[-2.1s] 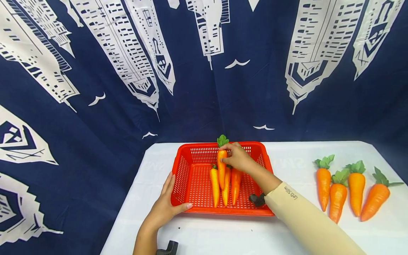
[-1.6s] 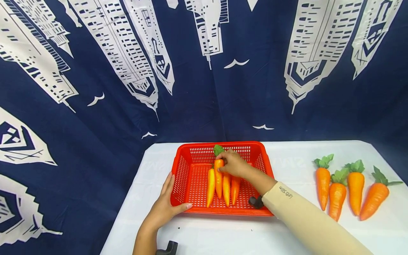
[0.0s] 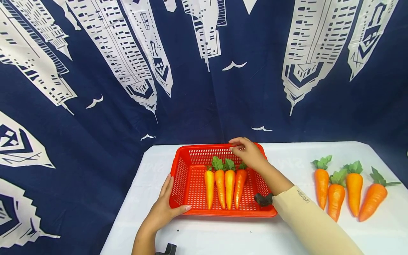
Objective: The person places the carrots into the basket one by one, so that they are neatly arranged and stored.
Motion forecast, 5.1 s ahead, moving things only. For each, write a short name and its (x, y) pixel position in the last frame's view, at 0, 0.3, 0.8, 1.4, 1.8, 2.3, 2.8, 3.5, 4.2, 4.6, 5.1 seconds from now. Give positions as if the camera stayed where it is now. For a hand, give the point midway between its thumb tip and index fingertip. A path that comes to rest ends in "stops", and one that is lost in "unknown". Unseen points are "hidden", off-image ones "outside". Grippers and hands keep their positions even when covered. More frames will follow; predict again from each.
orange toy carrot with green leaves: (321, 186) (321, 186) (321, 186) (321, 186) (321, 186) (321, 186) (324, 186) (319, 180) (302, 167) (288, 160) (266, 154)
right hand: (234, 146) (241, 141) (260, 134) (292, 143) (311, 153) (322, 167) (323, 173) (320, 167) (305, 152) (291, 144) (269, 138)

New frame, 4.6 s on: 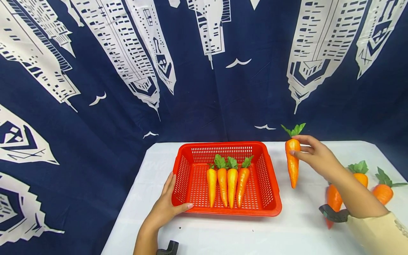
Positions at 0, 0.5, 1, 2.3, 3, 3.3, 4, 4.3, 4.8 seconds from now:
orange toy carrot with green leaves: (293, 159) (270, 153) (244, 152) (225, 178) (224, 185) stops
right hand: (295, 143) (272, 137) (246, 139) (228, 168) (230, 175) (230, 169) (254, 147) (274, 145) (306, 154)

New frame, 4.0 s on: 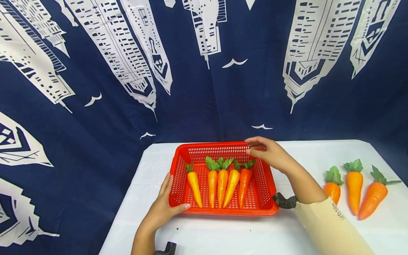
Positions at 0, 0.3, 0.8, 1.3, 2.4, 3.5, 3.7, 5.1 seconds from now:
orange toy carrot with green leaves: (332, 193) (332, 193) (332, 193) (332, 193) (329, 203) (308, 180) (302, 174) (243, 151)
right hand: (250, 147) (270, 144) (302, 153) (331, 166) (328, 187) (309, 165) (303, 159) (245, 137)

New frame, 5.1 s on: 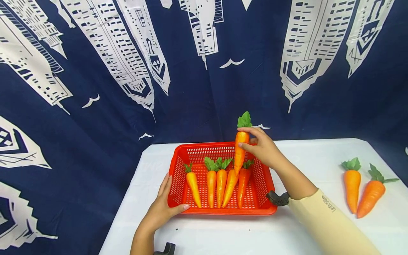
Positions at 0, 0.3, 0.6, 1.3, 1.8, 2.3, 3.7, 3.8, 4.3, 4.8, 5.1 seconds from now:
orange toy carrot with green leaves: (240, 150) (232, 154) (228, 160) (225, 178) (224, 186) stops
right hand: (243, 137) (235, 141) (231, 149) (227, 167) (229, 176) (228, 164) (296, 139) (308, 140) (357, 154) (396, 173) (388, 187)

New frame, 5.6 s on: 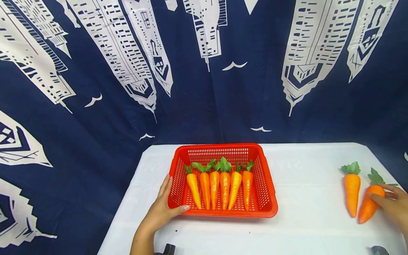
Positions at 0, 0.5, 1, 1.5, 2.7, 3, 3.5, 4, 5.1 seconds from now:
orange toy carrot with dark green leaves: (371, 202) (375, 194) (337, 174) (297, 165) (229, 162) (221, 173) (219, 185) stops
right hand: (384, 195) (383, 178) (344, 156) (300, 147) (235, 149) (226, 160) (222, 174) (221, 173) (269, 146)

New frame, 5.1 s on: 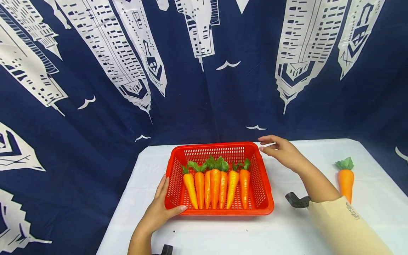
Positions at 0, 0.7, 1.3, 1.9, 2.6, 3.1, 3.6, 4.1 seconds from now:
light orange toy carrot with green leaves: (346, 185) (346, 185) (346, 185) (343, 187) (341, 185) (336, 179) (319, 171) (303, 164)
right hand: (264, 144) (310, 146) (345, 160) (351, 173) (350, 170) (343, 162) (326, 153) (311, 145)

